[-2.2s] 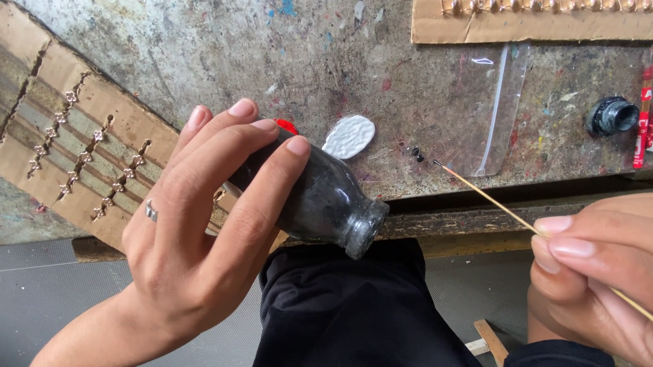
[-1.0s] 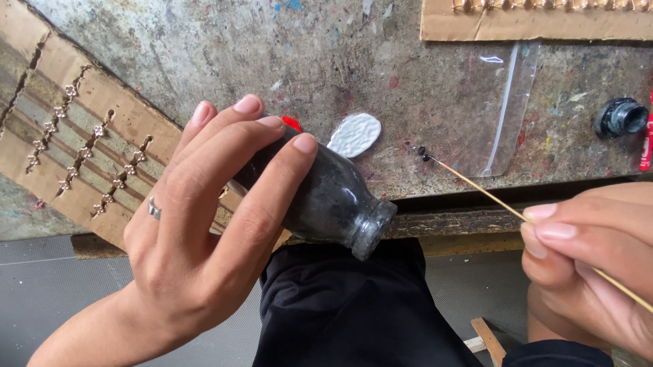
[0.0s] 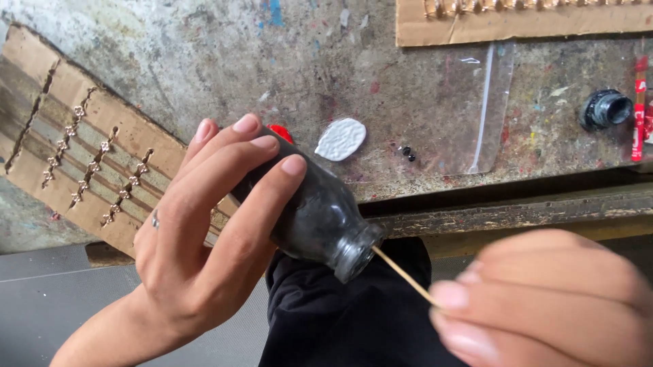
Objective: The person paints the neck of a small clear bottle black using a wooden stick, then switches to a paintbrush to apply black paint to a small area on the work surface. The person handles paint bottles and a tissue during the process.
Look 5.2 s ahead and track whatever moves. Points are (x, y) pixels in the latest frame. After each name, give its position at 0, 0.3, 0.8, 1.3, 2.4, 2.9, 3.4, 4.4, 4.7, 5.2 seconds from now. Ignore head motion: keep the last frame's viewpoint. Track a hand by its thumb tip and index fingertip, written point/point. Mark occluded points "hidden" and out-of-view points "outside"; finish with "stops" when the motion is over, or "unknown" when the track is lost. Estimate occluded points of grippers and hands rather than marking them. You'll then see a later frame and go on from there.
small glass bottle of black paint: (308, 207) (306, 214) (295, 199) (296, 196) (311, 205) (299, 199) (286, 193) stops
thin wooden stick: (410, 280) (405, 316) (449, 292) (536, 240) (383, 268) (438, 300) (532, 245) (543, 230) (530, 226) (530, 230)
left hand: (273, 187)/(291, 160) (273, 197)/(289, 172) (276, 187)/(276, 153) (270, 182)/(274, 148) (278, 196)/(296, 164) (274, 190)/(278, 153) (262, 175)/(261, 144) (262, 178)/(268, 143) (270, 175)/(268, 143) (261, 172)/(267, 142)
right hand: (454, 357)/(450, 328) (403, 302)/(381, 291) (511, 334)/(553, 364) (563, 274)/(613, 276) (407, 300)/(396, 287) (490, 348)/(485, 324) (566, 256)/(593, 288) (555, 265)/(595, 258) (527, 249)/(558, 239) (523, 254)/(553, 243)

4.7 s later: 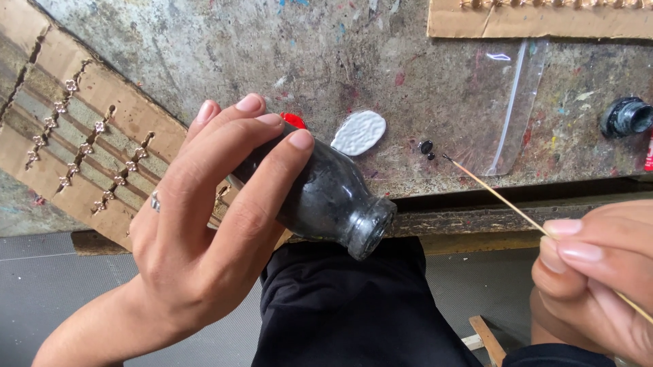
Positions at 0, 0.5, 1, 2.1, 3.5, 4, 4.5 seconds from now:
small glass bottle of black paint: (316, 190) (315, 189) (330, 206) (309, 196) (325, 211) (308, 197) (298, 200)
thin wooden stick: (545, 232) (545, 236) (405, 284) (544, 239) (419, 314) (501, 302) (556, 227)
left hand: (294, 170)/(296, 136) (286, 166)/(296, 134) (294, 184)/(312, 156) (282, 171)/(286, 142) (289, 190)/(311, 164) (278, 181)/(289, 145) (267, 181)/(278, 147)
right hand: (539, 255)/(575, 247) (536, 260)/(571, 251) (424, 315)/(425, 313) (555, 272)/(607, 272) (416, 311)/(406, 288) (581, 329)/(582, 341) (580, 264)/(620, 253)

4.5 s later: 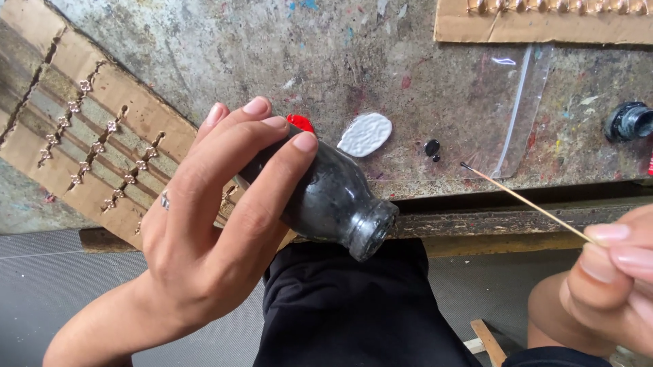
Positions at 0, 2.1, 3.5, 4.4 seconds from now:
small glass bottle of black paint: (319, 192) (313, 187) hidden outside
thin wooden stick: (566, 225) (568, 239) hidden outside
left hand: (288, 173)/(301, 139) (302, 167)/(288, 134) unknown
right hand: (591, 262)/(632, 251) (599, 263)/(619, 273) outside outside

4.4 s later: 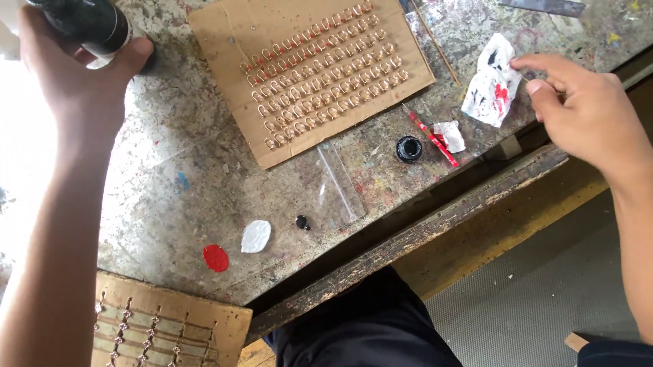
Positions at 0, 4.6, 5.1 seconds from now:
small glass bottle of black paint: (87, 22) (342, 57) hidden
left hand: (150, 42)/(75, 15) (251, 296)/(150, 217) unknown
right hand: (536, 87)/(514, 63) (323, 114)/(322, 12) unknown

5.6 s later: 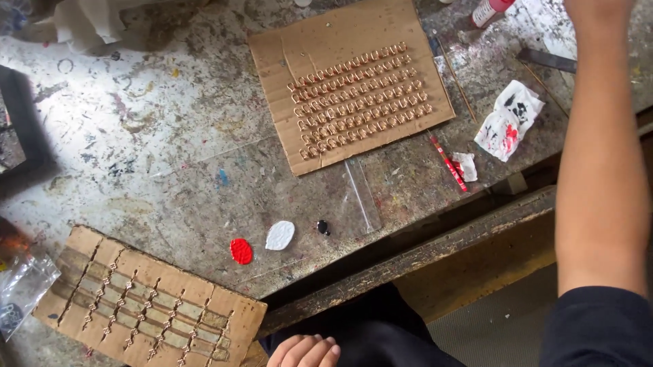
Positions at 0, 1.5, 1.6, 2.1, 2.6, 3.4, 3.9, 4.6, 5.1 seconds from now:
red fine-tipped paintbrush: (447, 161) (383, 220) (375, 223) (361, 228) (359, 226) (358, 229) (358, 227) (351, 226) (352, 226)
left hand: (333, 341)/(336, 346) (334, 263)/(321, 245) stops

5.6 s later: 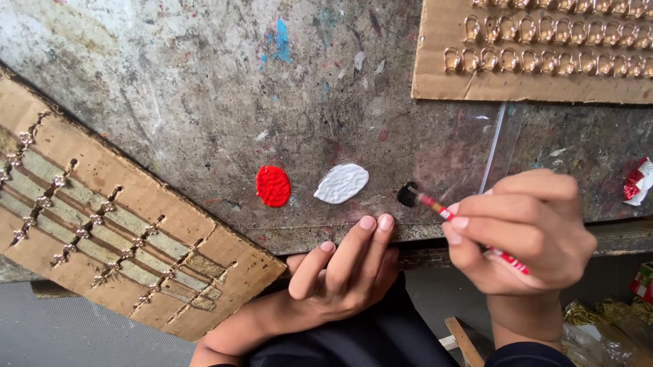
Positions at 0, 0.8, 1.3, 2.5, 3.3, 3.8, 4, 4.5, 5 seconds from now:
red fine-tipped paintbrush: (471, 233) (480, 236) (479, 235) (467, 240) (464, 237) (460, 245) (464, 248) (470, 248) (472, 246)
left hand: (393, 252)/(388, 222) (391, 256)/(386, 238) (391, 259)/(389, 240) (392, 254)/(384, 227) stops
right hand: (450, 223)/(458, 230) (456, 224)/(464, 230) (457, 223)/(463, 231) (450, 235)/(455, 236) (446, 230)/(454, 234) (444, 236)/(450, 236) (446, 240)/(452, 237) (449, 233)/(454, 236) (451, 231)/(456, 236)

